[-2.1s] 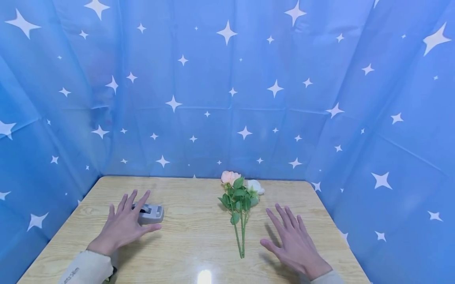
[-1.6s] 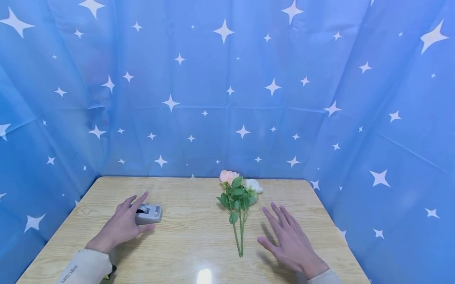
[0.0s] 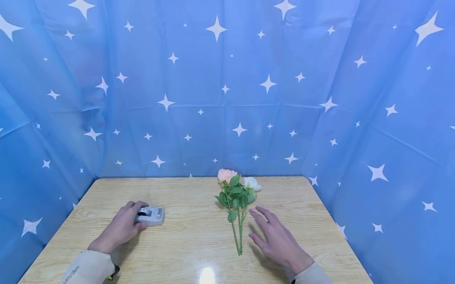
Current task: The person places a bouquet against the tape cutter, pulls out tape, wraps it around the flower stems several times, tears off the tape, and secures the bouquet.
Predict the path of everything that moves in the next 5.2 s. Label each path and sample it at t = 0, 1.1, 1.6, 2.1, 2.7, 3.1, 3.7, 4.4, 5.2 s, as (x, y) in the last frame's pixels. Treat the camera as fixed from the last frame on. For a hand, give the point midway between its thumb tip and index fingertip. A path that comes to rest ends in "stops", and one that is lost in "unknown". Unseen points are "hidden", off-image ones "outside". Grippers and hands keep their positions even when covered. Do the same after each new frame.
gray tape dispenser: (149, 215) (161, 219) (165, 220) (170, 221) (176, 222) (179, 223) (183, 224) (188, 226) (193, 227)
left hand: (152, 214) (164, 217) (170, 219) (175, 220) (181, 222) (184, 222) (188, 223) (192, 224) (197, 227)
right hand: (255, 222) (246, 222) (242, 223) (240, 223) (235, 224) (233, 224) (229, 224) (225, 225) (222, 225)

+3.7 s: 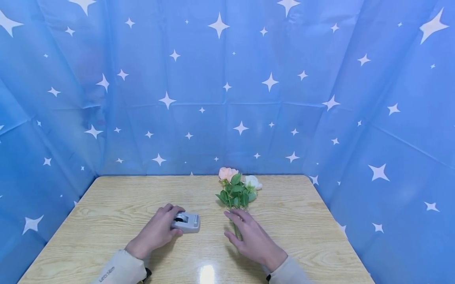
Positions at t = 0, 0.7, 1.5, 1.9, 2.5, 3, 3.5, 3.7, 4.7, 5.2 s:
gray tape dispenser: (185, 222) (189, 224) (194, 225) stops
left hand: (189, 222) (193, 223) (198, 225) stops
right hand: (230, 222) (227, 223) (223, 223) (221, 224) (217, 224) (215, 224) (213, 224) stops

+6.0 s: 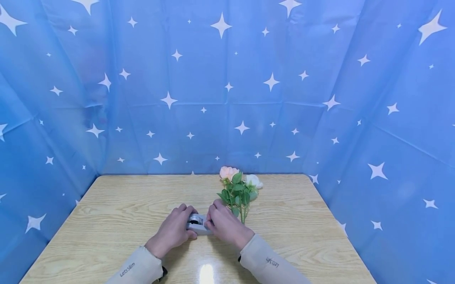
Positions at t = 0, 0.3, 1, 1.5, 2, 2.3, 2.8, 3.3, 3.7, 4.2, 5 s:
strip of clear tape: hidden hidden hidden (209, 216) (210, 219) (214, 218) (222, 219) (228, 222) stops
right hand: (212, 223) (212, 223) (212, 220) (213, 219) (217, 221) (225, 221) (238, 221) (252, 221) (252, 221) (256, 222) (251, 220)

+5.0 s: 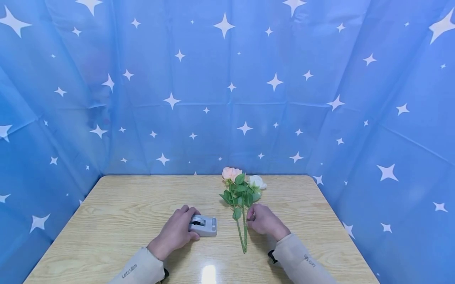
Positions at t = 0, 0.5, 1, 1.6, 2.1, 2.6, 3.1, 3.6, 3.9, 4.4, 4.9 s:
left hand: (205, 227) (205, 227) (205, 226) (205, 226) (205, 227) (205, 227) (205, 226) (214, 219) (237, 238) (251, 229) (252, 227)
right hand: (254, 222) (257, 223) (248, 232) (253, 235) (253, 231) (251, 230) (250, 228) (250, 226) (250, 225) (252, 222) (255, 221)

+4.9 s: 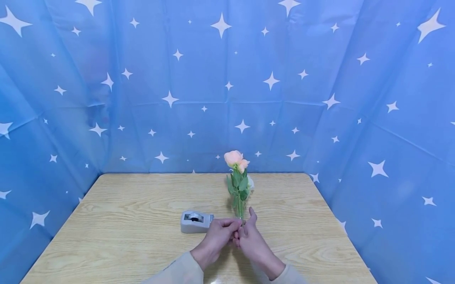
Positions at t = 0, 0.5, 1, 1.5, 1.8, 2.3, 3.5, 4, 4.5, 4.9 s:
left hand: (249, 223) (250, 225) (247, 225) (247, 227) (247, 227) (246, 232) (246, 234) (245, 232) (242, 233) (242, 234)
right hand: (251, 218) (252, 223) (238, 226) (239, 221) (240, 220) (241, 218) (238, 222) (236, 218) stops

